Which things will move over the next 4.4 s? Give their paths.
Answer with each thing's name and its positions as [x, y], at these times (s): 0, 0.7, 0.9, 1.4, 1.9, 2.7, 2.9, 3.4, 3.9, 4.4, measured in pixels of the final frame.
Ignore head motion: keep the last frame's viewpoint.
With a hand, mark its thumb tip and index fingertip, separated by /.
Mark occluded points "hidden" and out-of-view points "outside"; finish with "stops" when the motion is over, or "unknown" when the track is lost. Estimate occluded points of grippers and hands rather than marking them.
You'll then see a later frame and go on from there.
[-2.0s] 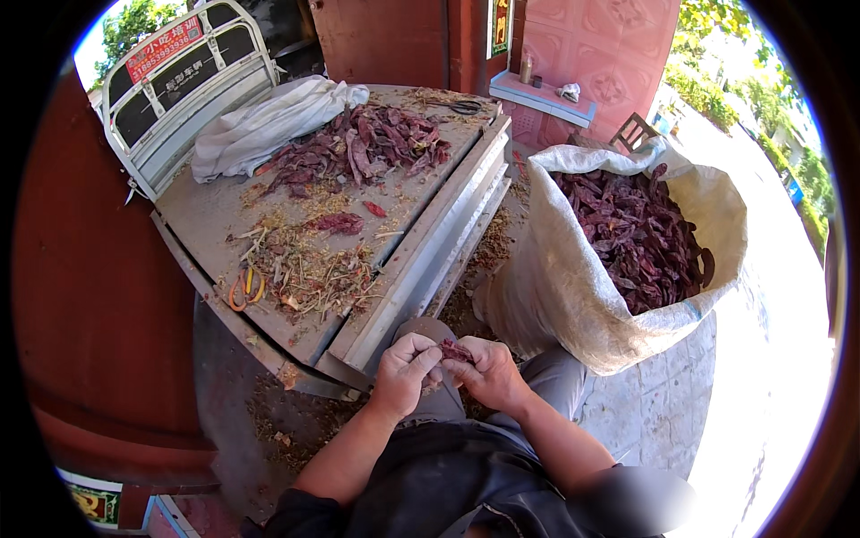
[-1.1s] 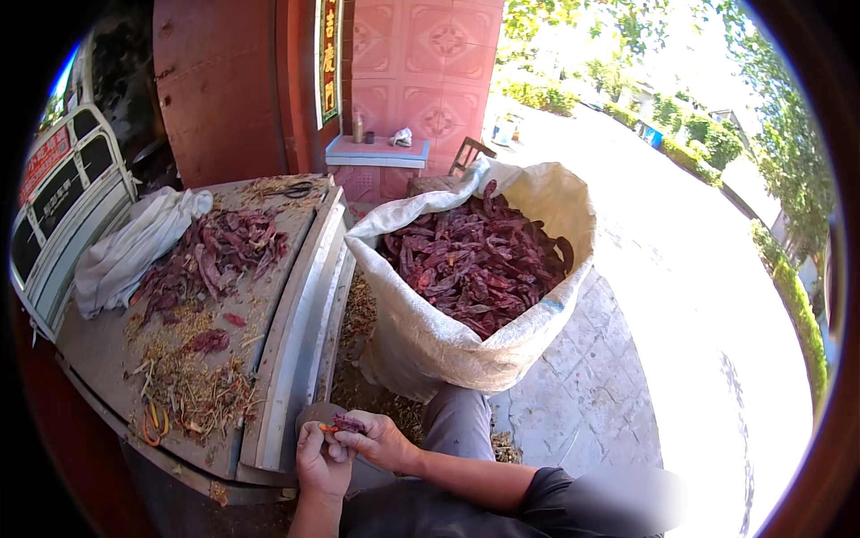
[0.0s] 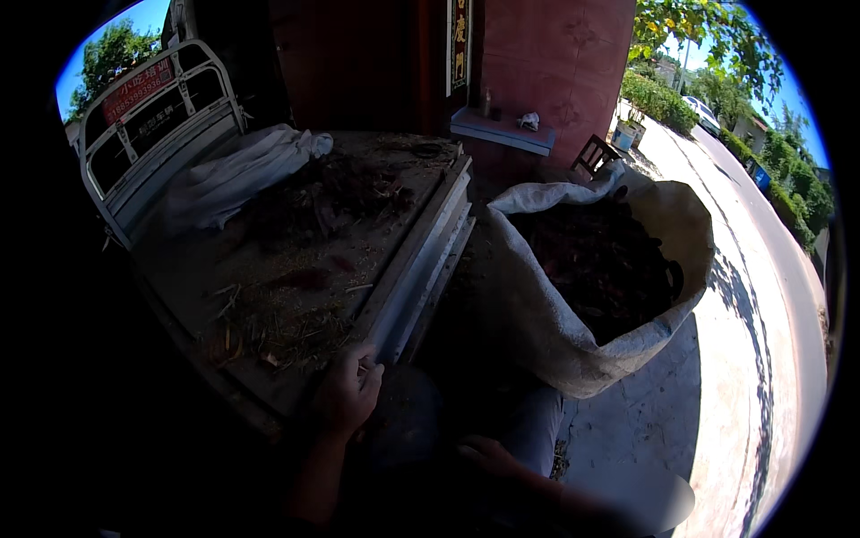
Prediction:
dark red dried chili pepper: hidden hidden hidden [406, 383] [435, 415] [444, 450] [448, 444] [451, 431] [567, 332] hidden
left hand: [374, 369]/[368, 350] [311, 295]/[312, 292] [295, 317]/[295, 312] [399, 410]/[399, 412] [416, 404]/[416, 397] [418, 425]/[421, 432] [418, 417]/[420, 422] [419, 398]/[418, 407] [383, 362]/[379, 350] [324, 297]/[320, 289]
right hand: [458, 451]/[455, 447] [478, 443]/[469, 450] [475, 443]/[468, 450] [430, 394]/[413, 388] [431, 408]/[421, 414] [430, 438]/[428, 452] [430, 429]/[431, 444] [434, 428]/[439, 429] [571, 325]/[569, 308] [563, 381]/[562, 369]

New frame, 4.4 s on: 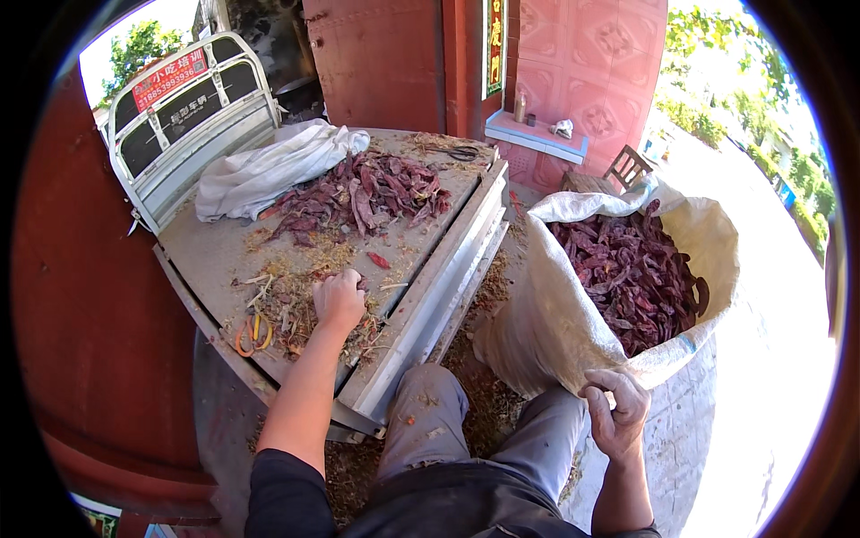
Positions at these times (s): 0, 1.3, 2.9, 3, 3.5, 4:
wrinkled purple-red dried chili pepper: [352, 281] [454, 395] hidden hidden hidden hidden
small bright red chili pepper: [379, 260] [379, 260] [472, 390] [473, 396] [470, 404] [476, 422]
left hand: [358, 292]/[354, 283] [441, 402]/[438, 381] [463, 380]/[468, 376] [460, 389]/[464, 386] [464, 410]/[464, 404] [465, 411]/[467, 414]
right hand: [592, 391]/[591, 379] [464, 406]/[454, 414] [476, 400]/[472, 389] [473, 404]/[468, 409] [476, 414]/[471, 428] [483, 423]/[475, 441]

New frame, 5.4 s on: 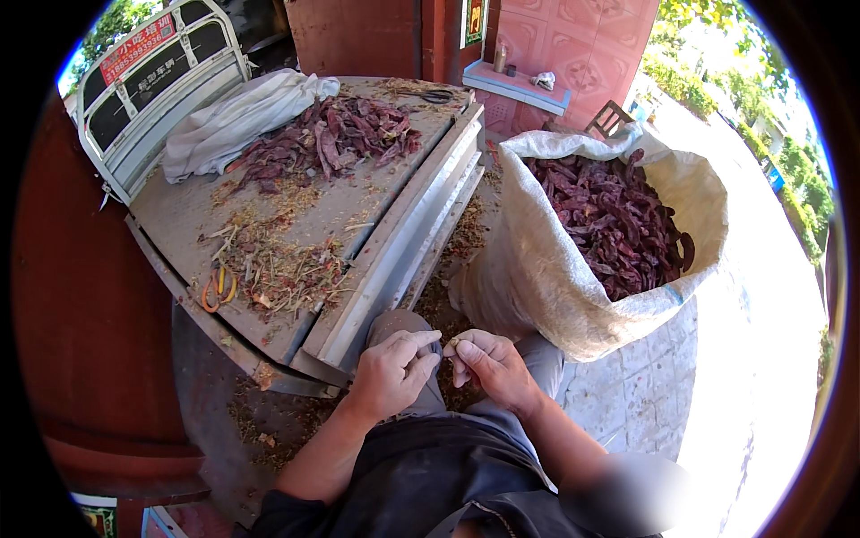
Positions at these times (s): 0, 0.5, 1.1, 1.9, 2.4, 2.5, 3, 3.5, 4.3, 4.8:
small bright red chili pepper: [454, 348] [424, 354] [406, 355] hidden hidden hidden hidden [418, 364] [414, 357] [421, 361]
orange and yellow handled scissors: [219, 284] [219, 284] [211, 269] [432, 329] [473, 342] [474, 340] [457, 351] [480, 342] [477, 386] [479, 390]
left hand: [432, 360]/[433, 344] [320, 318]/[315, 312] [208, 283]/[208, 285] [361, 332]/[385, 336] [419, 363]/[432, 362] [432, 374]/[438, 370] [446, 379]/[433, 360] [423, 371]/[423, 367] [413, 363]/[418, 359] [417, 368]/[420, 366]
right hand: [459, 345]/[447, 361] [425, 354]/[416, 369] [407, 355]/[402, 368] [428, 355]/[413, 334] [453, 359]/[448, 349] [453, 353]/[451, 346] [439, 360]/[433, 349] [458, 355]/[459, 342] [458, 407]/[481, 388] [464, 402]/[490, 398]

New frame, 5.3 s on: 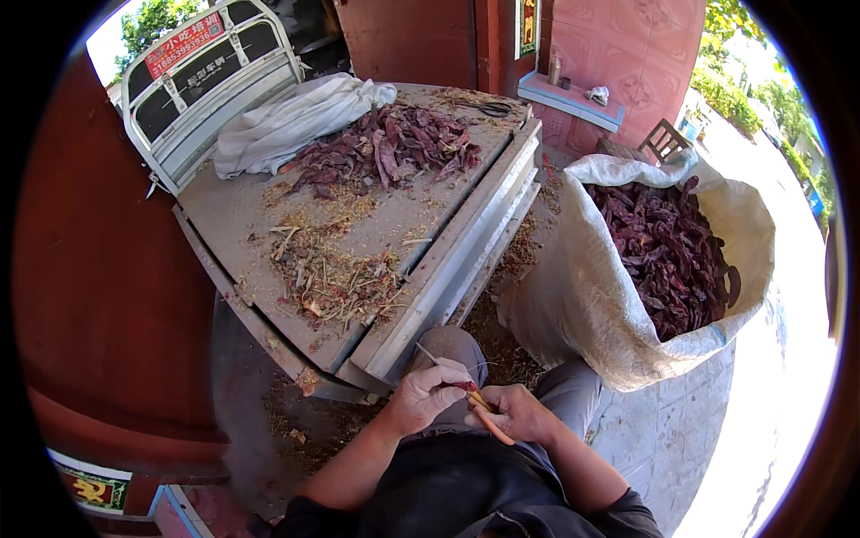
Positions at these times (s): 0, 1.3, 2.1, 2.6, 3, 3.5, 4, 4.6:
small bright red chili pepper: [464, 386] [461, 364] hidden hidden hidden hidden hidden hidden
orange and yellow handled scissors: [480, 405] [289, 279] [289, 279] [289, 279] [289, 279] hidden hidden hidden
pile of dried red chili peppers: [386, 148] [386, 148] [386, 148] [386, 148] [386, 148] [386, 148] [411, 164] [397, 168]
left hand: [456, 394]/[460, 387] [459, 372]/[463, 363] [404, 339]/[407, 337] [357, 237]/[353, 224] [366, 153]/[360, 133] [430, 113]/[416, 99] [422, 132]/[405, 136] [409, 160]/[393, 160]
right hand: [470, 417]/[478, 407] [473, 367]/[470, 363] [638, 304]/[648, 280] [415, 267]/[420, 251] [398, 260]/[401, 247] [393, 265]/[396, 249] [389, 267]/[393, 251] [470, 148]/[491, 136]

